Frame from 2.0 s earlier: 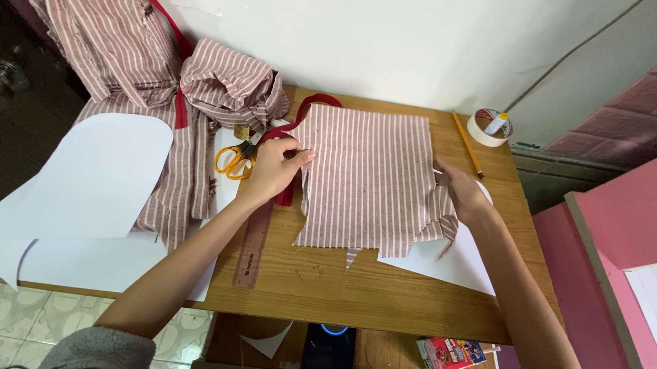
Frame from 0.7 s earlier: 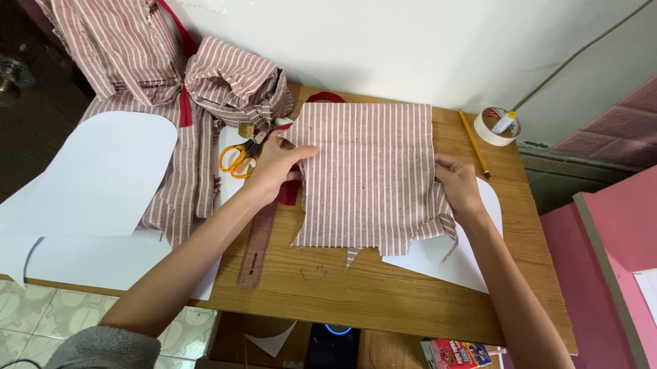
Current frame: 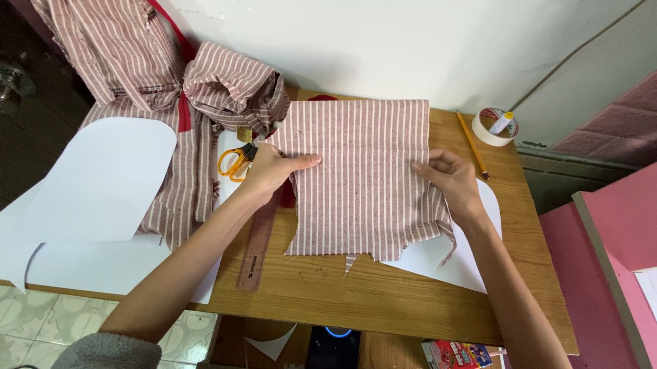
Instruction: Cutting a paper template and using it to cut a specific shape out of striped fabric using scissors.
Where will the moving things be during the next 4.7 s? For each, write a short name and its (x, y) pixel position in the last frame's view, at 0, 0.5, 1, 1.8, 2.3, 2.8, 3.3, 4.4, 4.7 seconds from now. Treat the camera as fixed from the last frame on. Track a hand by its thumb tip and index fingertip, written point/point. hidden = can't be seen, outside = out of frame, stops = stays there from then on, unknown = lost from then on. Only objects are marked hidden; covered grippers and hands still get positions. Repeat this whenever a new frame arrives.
striped fabric piece: (361, 176) (364, 169) (367, 177) (367, 140) (381, 134) (410, 109) (413, 103) (397, 148) (400, 169)
left hand: (326, 161)/(295, 172) (310, 135)/(282, 125) (361, 109)/(359, 107) (395, 30)/(378, 28) (397, 30)/(364, 24) (334, 95)/(296, 45) (330, 98)/(289, 121) (322, 106)/(321, 108) (334, 169)/(326, 142)
right hand: (412, 164)/(416, 153) (421, 158)/(423, 159) (421, 165)/(426, 171) (451, 156)/(459, 181) (468, 149)/(470, 158) (499, 134)/(498, 150) (497, 131)/(493, 144) (494, 135)/(486, 150) (491, 136)/(485, 149)

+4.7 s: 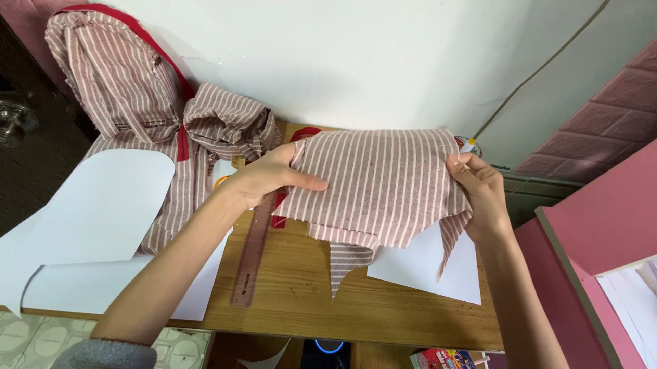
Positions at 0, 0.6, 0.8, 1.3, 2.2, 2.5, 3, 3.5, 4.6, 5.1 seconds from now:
striped fabric piece: (378, 187) (411, 21) (407, 113) (346, 275) (344, 266) (343, 268) (341, 264) (345, 256) (334, 208) (332, 218)
right hand: (453, 157)/(450, 167) (514, 3)/(536, 33) (481, 104)/(468, 96) (404, 250)/(406, 233) (401, 226)/(411, 216) (405, 226)/(409, 220) (401, 224)/(404, 220) (395, 224)/(405, 209) (378, 205)/(384, 181) (378, 209)/(373, 203)

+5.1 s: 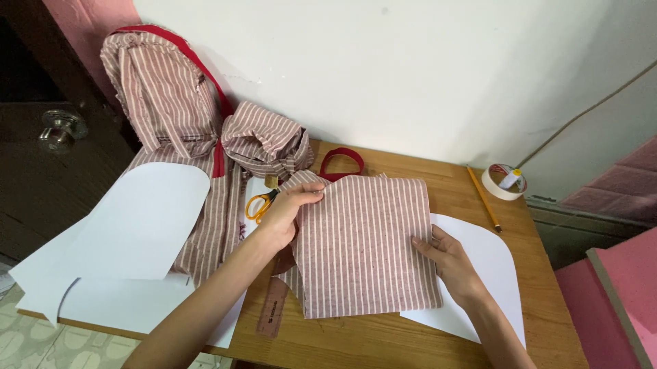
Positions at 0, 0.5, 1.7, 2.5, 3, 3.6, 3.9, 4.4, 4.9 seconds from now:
striped fabric piece: (364, 246) (365, 247) (430, 128) (417, 276) (414, 272) (415, 275) (413, 273) (413, 271) (409, 267)
striped backpack with red zipper: (166, 97) (166, 97) (166, 97) (166, 97) (166, 97) (166, 97) (176, 102) stops
left hand: (322, 198)/(322, 190) (322, 197)/(321, 189) (318, 191)/(321, 180) (187, 81)/(197, 76) (247, 120)/(247, 106) (238, 110)/(254, 105) (158, 64)/(136, 33) (161, 108)/(149, 100) (141, 62)/(144, 41)
right hand: (414, 240)/(408, 233) (413, 240)/(410, 234) (504, 102)/(491, 86) (479, 242)/(487, 222) (470, 233)/(482, 213) (466, 240)/(472, 223) (475, 241)/(479, 227) (460, 235)/(462, 220) (449, 231)/(450, 218)

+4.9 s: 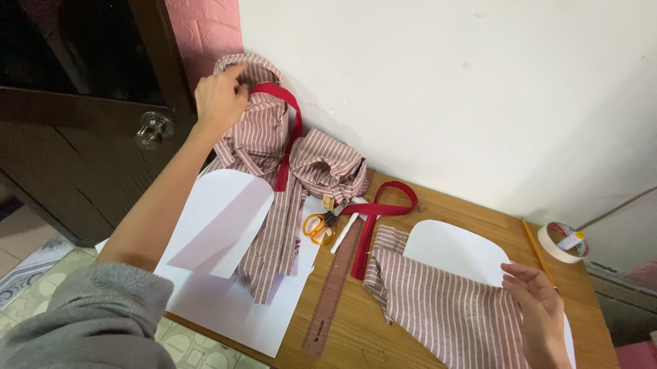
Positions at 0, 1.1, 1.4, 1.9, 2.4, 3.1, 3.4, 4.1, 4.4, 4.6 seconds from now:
striped fabric piece: (457, 313) (455, 312) (455, 313) (453, 311) (457, 315) (453, 319) (472, 326) (467, 336) (447, 358) outside
left hand: (241, 84)/(247, 68) (236, 63)/(244, 56) (234, 64)/(245, 54) (236, 67)/(245, 58) (234, 54)/(245, 49) (381, 185)/(385, 187) (416, 289)/(437, 236) (398, 289)/(387, 273) (400, 332)/(418, 315) outside/(432, 334)
right hand: (505, 283)/(507, 270) (504, 293)/(501, 282) (503, 295)/(502, 283) (501, 297)/(499, 287) (510, 301)/(508, 291) (498, 325)/(513, 328) (517, 327)/(518, 325) (517, 344)/(507, 332) outside outside

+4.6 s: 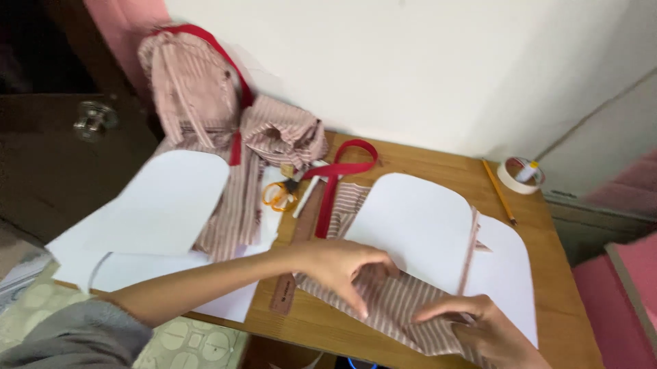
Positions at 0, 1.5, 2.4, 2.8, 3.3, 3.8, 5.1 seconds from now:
striped fabric piece: (406, 307) (385, 293) (455, 268) (456, 282) (416, 237) (422, 192) (426, 275)
white rounded paper template: (413, 231) (430, 224) (212, 209) (267, 206) stops
left hand: (360, 318)/(391, 277) (350, 219)/(352, 213) (176, 191)/(171, 186) (318, 186)/(328, 193) (432, 166)/(432, 177) (364, 91)/(371, 91) (287, 204)/(278, 189)
right hand: (452, 329)/(415, 321) (495, 214)/(453, 218) (550, 253)/(549, 221) (534, 245)/(531, 237) (423, 291)/(425, 286) (538, 321)/(540, 302) (422, 234)/(433, 213)

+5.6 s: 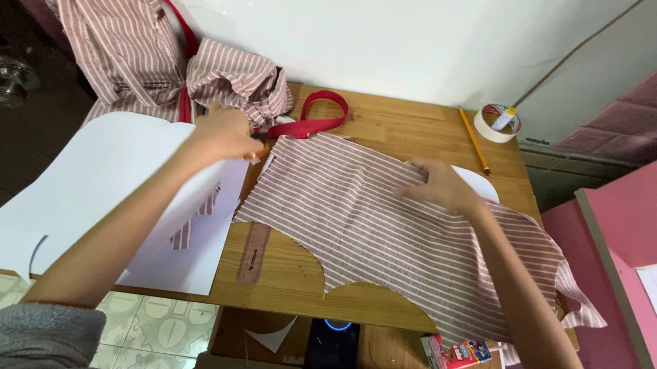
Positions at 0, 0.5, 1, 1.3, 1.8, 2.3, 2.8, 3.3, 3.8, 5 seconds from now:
striped fabric piece: (400, 231) (403, 225) (379, 225) (350, 191) (381, 203) (381, 203) (381, 203) (437, 264) (400, 252) (356, 237)
white rounded paper template: (149, 169) (149, 169) (149, 169) (149, 169) (149, 169) (187, 124) (389, 210) (376, 197) (308, 218) (237, 199)
orange-handled scissors: (260, 144) (198, 110) (106, 145) (106, 141) (88, 129) (104, 145) (113, 159) (122, 173) stops
left hand: (260, 152)/(243, 152) (214, 111)/(202, 134) (103, 159)/(101, 163) (130, 177)/(100, 165) (107, 157)/(89, 152) (116, 166)/(114, 177) (187, 147)/(196, 140) (263, 139)/(255, 133) (202, 185)/(207, 176) (214, 186)/(209, 194)
right hand: (393, 199)/(396, 185) (389, 174)/(420, 179) (309, 142)/(304, 135) (314, 75)/(315, 80) (246, 161)/(247, 178) (310, 133)/(310, 118) (417, 166)/(411, 164) (401, 161)/(396, 168) (340, 169)/(342, 173) (280, 147)/(284, 145)

